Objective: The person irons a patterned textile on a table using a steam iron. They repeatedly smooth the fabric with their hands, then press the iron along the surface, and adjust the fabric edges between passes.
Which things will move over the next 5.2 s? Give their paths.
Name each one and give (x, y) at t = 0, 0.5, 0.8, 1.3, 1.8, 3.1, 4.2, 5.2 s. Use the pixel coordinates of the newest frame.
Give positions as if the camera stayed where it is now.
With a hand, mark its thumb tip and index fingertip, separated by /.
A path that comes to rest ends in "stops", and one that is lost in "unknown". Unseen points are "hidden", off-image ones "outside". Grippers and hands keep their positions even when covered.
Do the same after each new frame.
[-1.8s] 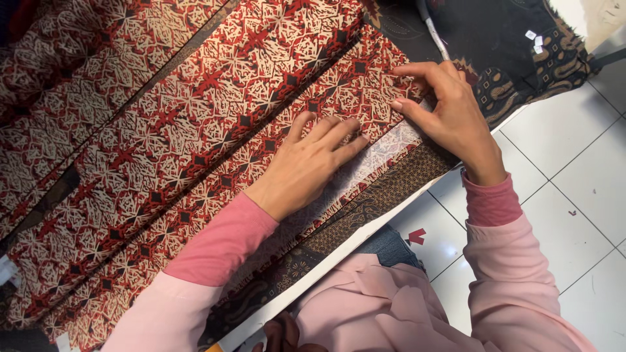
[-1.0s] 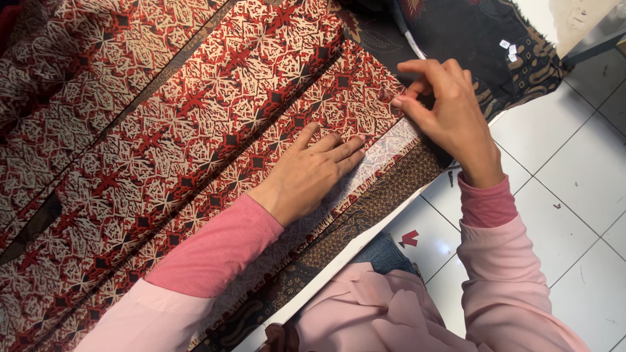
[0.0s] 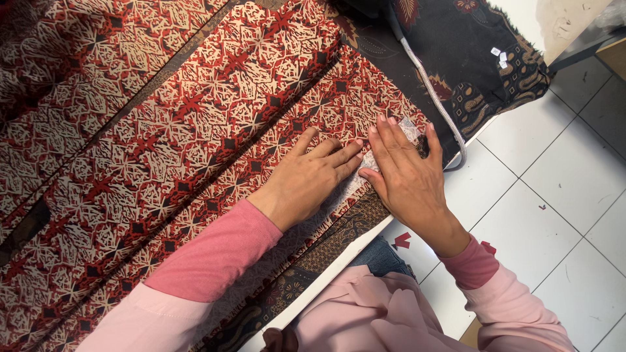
silver steam iron with grey handle: (364, 8) (364, 8) (364, 8) (424, 1) (399, 95) (344, 123) (310, 160) (310, 159)
left hand: (319, 187)/(357, 154) (319, 189)/(361, 158) (325, 185)/(363, 154) (336, 178)/(363, 153) (293, 185)/(295, 152) (274, 230)/(247, 192) (262, 245)/(231, 210) (234, 270)/(198, 241)
right hand: (363, 170)/(373, 129) (367, 170)/(381, 130) (397, 125)/(414, 100) outside (401, 127)/(399, 96) (354, 155)/(347, 122) (325, 189)/(317, 161) (326, 185)/(322, 152)

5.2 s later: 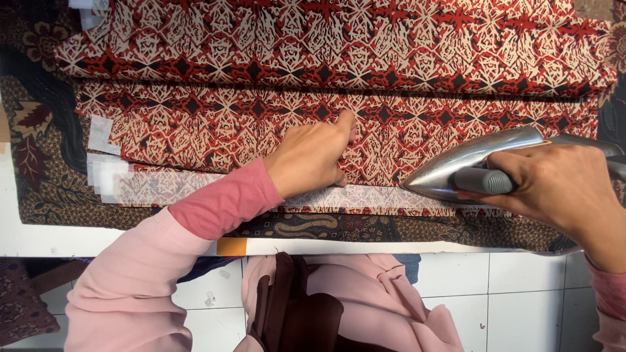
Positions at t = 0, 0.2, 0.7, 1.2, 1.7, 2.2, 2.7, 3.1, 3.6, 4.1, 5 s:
silver steam iron with grey handle: (494, 171) (494, 171) (454, 179) (416, 177) (415, 176) (417, 175) (414, 176) (355, 174) (348, 175) (351, 175) (339, 178)
red batik fabric panel: (333, 140) (333, 140) (333, 140) (333, 140) (347, 142) (351, 140) (351, 140) (339, 128) (324, 137) (325, 135) (328, 134)
left hand: (343, 181)/(347, 131) (338, 179)/(338, 130) (341, 178)/(335, 128) (232, 180)/(237, 136) (277, 183)/(276, 134) (279, 186)/(275, 137) (279, 185)/(274, 134) (206, 167)/(219, 132) (209, 187)/(203, 145) (210, 182)/(197, 138) (199, 168)/(196, 121)
right hand: (475, 199)/(503, 175) (476, 199)/(505, 176) (432, 202)/(468, 185) (390, 198)/(428, 177) (398, 197)/(436, 178) (396, 197)/(435, 182) (393, 195)/(430, 177) (331, 195)/(367, 175) (331, 195)/(355, 165) (334, 195)/(359, 166) (323, 197)/(353, 171)

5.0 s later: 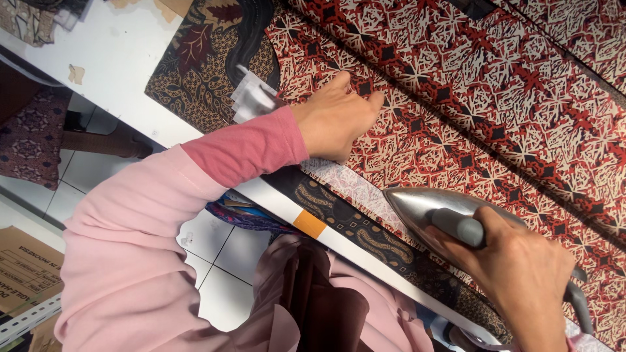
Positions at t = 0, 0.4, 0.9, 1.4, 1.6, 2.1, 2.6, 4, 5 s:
silver steam iron with grey handle: (465, 231) (418, 197) (410, 199) (408, 198) (399, 196) (358, 167) (389, 162) outside outside
red batik fabric panel: (445, 181) (448, 173) (444, 173) (443, 174) (441, 175) (448, 181) (509, 265) (498, 154) (511, 140)
red batik fabric panel: hidden hidden hidden hidden hidden hidden hidden (448, 235) (478, 226)
left hand: (337, 142)/(366, 104) (329, 158)/(355, 109) (292, 131)/(313, 85) (293, 132)/(311, 84) (291, 133)/(311, 82) (271, 118)/(283, 73) (332, 68)/(339, 47) outside (447, 275)/(468, 275)
right hand: (438, 237)/(480, 233) (387, 199)/(431, 190) (390, 201)/(432, 188) (387, 202)/(433, 192) (379, 198)/(423, 187) (330, 166)/(375, 152) (341, 140)/(351, 129) outside (537, 341)/(555, 338)

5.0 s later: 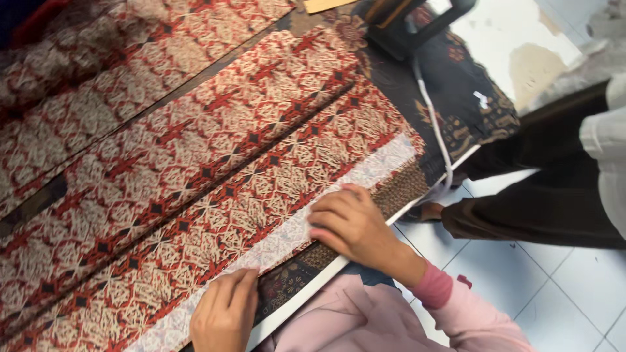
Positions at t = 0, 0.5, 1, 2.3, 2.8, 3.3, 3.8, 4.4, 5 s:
red batik fabric panel: (230, 230) (252, 210) (267, 200) (220, 228) (222, 222) (222, 220) (223, 218) (220, 209) (215, 205)
left hand: (253, 283)/(251, 270) (253, 267)/(245, 264) (251, 230)/(247, 219) (236, 253)/(221, 220) (294, 198)/(287, 169) (310, 188)/(297, 161) (313, 188)/(303, 160) (319, 184)/(326, 186) (330, 180)/(356, 166)
right hand: (311, 237)/(312, 222) (296, 271)/(302, 229) (282, 245)/(281, 243) (364, 141)/(371, 116) (366, 141)/(381, 114) (368, 140)/(387, 112) (367, 140)/(387, 112) (379, 135)/(400, 102) (377, 139)/(402, 106)

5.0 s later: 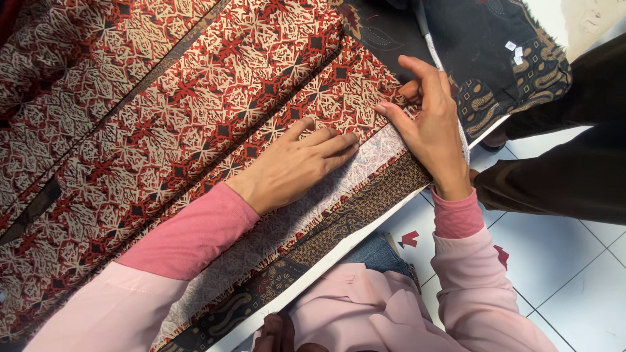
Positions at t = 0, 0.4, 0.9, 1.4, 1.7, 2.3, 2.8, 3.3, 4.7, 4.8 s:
silver steam iron with grey handle: outside outside outside outside outside outside (417, 17) (399, 82) (362, 104) (363, 103)
red batik fabric panel: (215, 200) (214, 202) (226, 210) stops
left hand: (324, 166)/(354, 145) (326, 170)/(355, 148) (323, 175)/(342, 163) (329, 173)/(358, 150) (329, 173)/(359, 151) (332, 170)/(361, 155) (329, 166)/(356, 147) (301, 182)/(279, 138) (282, 219)/(253, 171) (283, 219)/(254, 171)
right hand: (379, 107)/(405, 60) (376, 113)/(404, 63) (360, 157)/(351, 125) (358, 172)/(369, 126) (358, 172)/(377, 122) (418, 74)/(462, 18) (427, 28)/outside (406, 107)/(402, 76) (386, 116)/(373, 92) (385, 116)/(374, 92)

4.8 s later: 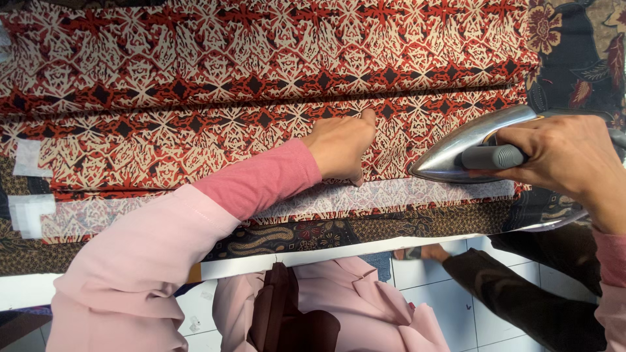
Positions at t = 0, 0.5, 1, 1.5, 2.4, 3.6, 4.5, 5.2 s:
silver steam iron with grey handle: (495, 150) (457, 150) (428, 147) (426, 149) (358, 163) (295, 176) (281, 182) (253, 196)
red batik fabric panel: (276, 145) (276, 145) (276, 136) (278, 136) (284, 130) (287, 129) (277, 135) (269, 132)
left hand: (355, 185)/(362, 126) (347, 172)/(355, 119) (293, 182)/(291, 126) (288, 177)/(279, 126) (222, 189)/(211, 138) (209, 188)/(193, 145) (160, 201)/(155, 152) (160, 205)/(151, 140)
right hand: (495, 171)/(506, 149) (458, 172)/(464, 149) (434, 168)/(449, 144) (433, 167)/(439, 142) (364, 175)/(389, 153) (308, 189)/(330, 161) (294, 190)/(312, 156) (264, 198)/(274, 162)

